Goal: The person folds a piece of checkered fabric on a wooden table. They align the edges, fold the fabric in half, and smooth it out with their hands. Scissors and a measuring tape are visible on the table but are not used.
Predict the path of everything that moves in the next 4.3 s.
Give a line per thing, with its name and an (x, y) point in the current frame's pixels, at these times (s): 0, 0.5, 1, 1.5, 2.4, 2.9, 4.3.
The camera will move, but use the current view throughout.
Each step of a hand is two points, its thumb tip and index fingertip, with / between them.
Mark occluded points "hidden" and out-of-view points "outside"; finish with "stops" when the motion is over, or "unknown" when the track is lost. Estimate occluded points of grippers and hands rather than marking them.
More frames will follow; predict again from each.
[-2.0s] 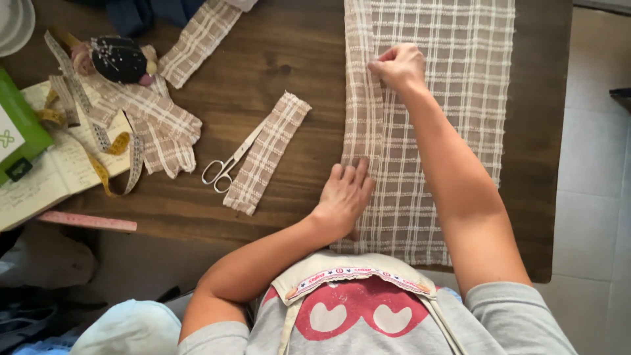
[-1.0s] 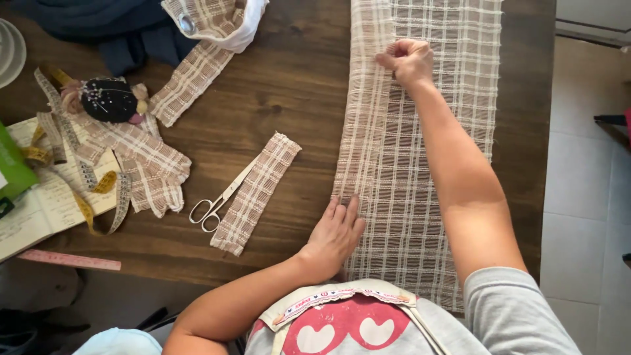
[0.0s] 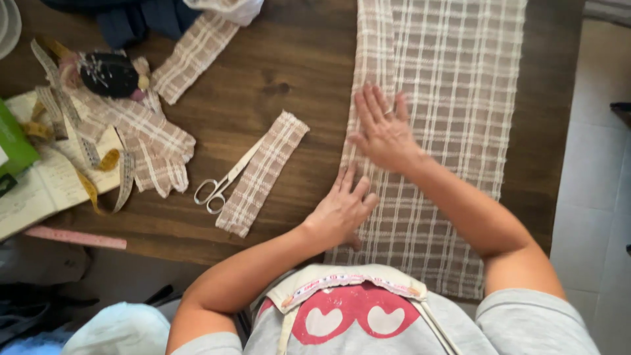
large beige checkered fabric: (432, 133) (426, 151) (427, 160) (422, 157) (428, 154) stops
narrow checkered fabric strip: (262, 174) (262, 174) (262, 174) (262, 174) (352, 229) (343, 167) (362, 160)
left hand: (352, 250)/(365, 202) (353, 242)/(367, 211) (375, 269)/(366, 216) (372, 270)/(364, 218) (373, 272)/(366, 217) (372, 272)/(364, 218) (374, 273)/(364, 223)
right hand: (344, 136)/(354, 93) (345, 129)/(354, 90) (328, 135)/(350, 98) (322, 135)/(350, 98) (350, 215)/(346, 199) (365, 140)/(365, 141) (370, 129)/(368, 130)

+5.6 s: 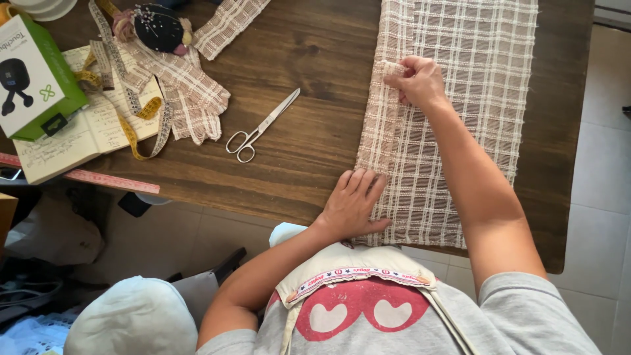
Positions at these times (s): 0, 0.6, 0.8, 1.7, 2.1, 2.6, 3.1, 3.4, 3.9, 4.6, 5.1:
large beige checkered fabric: (449, 104) (449, 104) (449, 104) (490, 135) (478, 125) (477, 110) (487, 126) (488, 130) (486, 123) (483, 115) (471, 109)
narrow checkered fabric strip: (380, 118) (320, 30) (298, 31) stops
left hand: (391, 220)/(382, 176) (392, 222)/(398, 181) (391, 222)/(397, 180) (417, 115)/(441, 71) (405, 116)/(411, 81) (416, 96)/(413, 103) (425, 114)/(421, 104) (424, 122)/(423, 98) (429, 113)/(438, 93) (430, 98)/(434, 78) (417, 129)/(420, 112)
right hand: (386, 78)/(393, 74) outside (411, 50)/(408, 53) (437, 217)/(439, 193) (425, 180)/(432, 187) (422, 181)/(425, 181) (427, 176)/(435, 185) (431, 176)/(437, 187) (426, 178)/(428, 180) (427, 180)/(440, 177) (438, 188)/(456, 168)

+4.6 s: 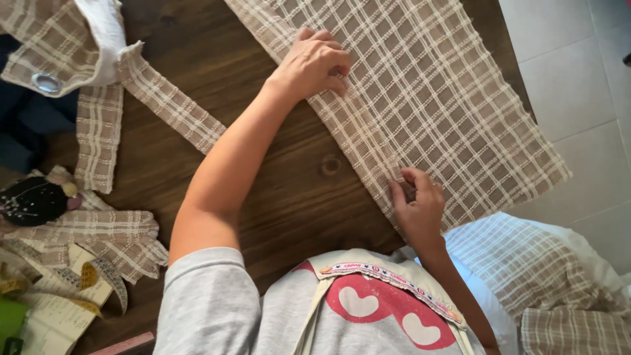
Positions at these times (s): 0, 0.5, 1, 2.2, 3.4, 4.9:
large beige checkered fabric: (409, 94) (395, 92) (399, 85) (395, 70) (391, 85) (411, 92)
left hand: (348, 97)/(340, 75) (354, 133)/(347, 114) (278, 72)/(261, 62) (303, 48)/(291, 33) (381, 161)/(379, 120) (356, 132)/(343, 82)
right hand: (391, 182)/(402, 172) (407, 182)/(412, 155) (357, 158)/(351, 137) (328, 172)/(343, 134) (355, 202)/(374, 165) (343, 223)/(368, 171)

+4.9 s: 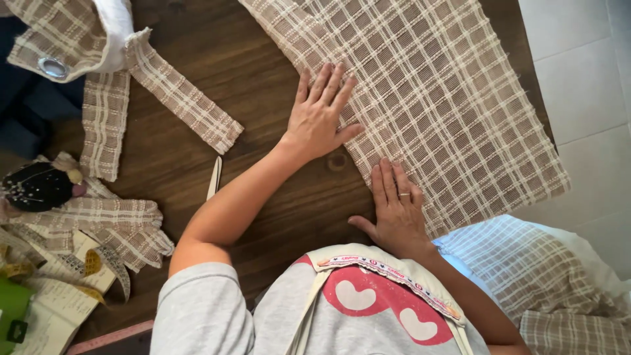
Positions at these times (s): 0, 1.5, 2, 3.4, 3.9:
large beige checkered fabric: (424, 89) (407, 80) (403, 78) (384, 70) (389, 69)
left hand: (365, 128)/(353, 76) (281, 60)/(265, 17) (299, 36)/(289, 16) (310, 71)/(276, 35) (285, 73)/(261, 45)
right hand: (348, 219)/(376, 168) (349, 219)/(371, 163) (349, 219)/(372, 163) (311, 189)/(332, 129) (302, 129)/(317, 74)

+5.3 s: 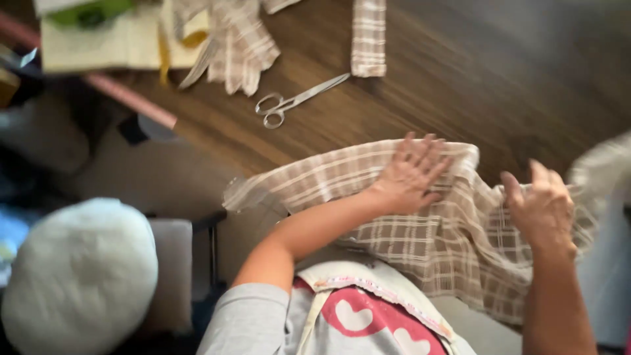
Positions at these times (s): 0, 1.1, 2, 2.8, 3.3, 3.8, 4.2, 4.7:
large beige checkered fabric: (434, 217) (447, 197) (445, 183) (437, 186) (439, 182) (447, 184) stops
silver metal scissors: (296, 101) (296, 101) (296, 101) (296, 101) (296, 101) (296, 101) (289, 73) (270, 57)
left hand: (443, 197)/(452, 156) (439, 186)/(438, 145) (324, 67)/(318, 58) (314, 107)/(315, 86) (317, 81)/(315, 59) (302, 101)/(304, 64) (286, 83)/(284, 74) (325, 93)/(324, 78)
right hand: (506, 177)/(533, 162) (582, 177)/(605, 152) (450, 166)/(462, 130) (412, 154)/(419, 131) (403, 131)/(396, 126) (404, 126)/(398, 120) (403, 139)/(396, 136) (403, 139)/(395, 136)

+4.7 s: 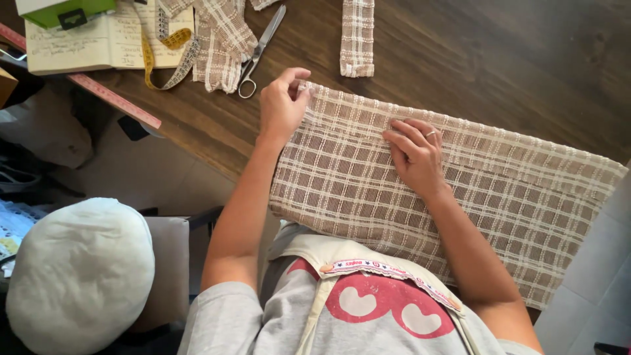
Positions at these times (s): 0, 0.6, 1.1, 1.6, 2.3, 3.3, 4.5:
large beige checkered fabric: (434, 192) (435, 188) (432, 184) (426, 185) (425, 178) (424, 181) (432, 191)
left hand: (311, 92)/(310, 76) (296, 109)/(290, 89) (301, 101)/(295, 80) (287, 87)/(294, 80) (280, 79)/(287, 79) (280, 107)/(281, 92) (323, 129)/(322, 97)
right hand: (390, 140)/(382, 136) (369, 129)/(378, 135) (324, 117)/(313, 105) (321, 122)/(290, 102) (323, 115)/(301, 91) (318, 123)/(291, 110) (361, 144)/(368, 109)

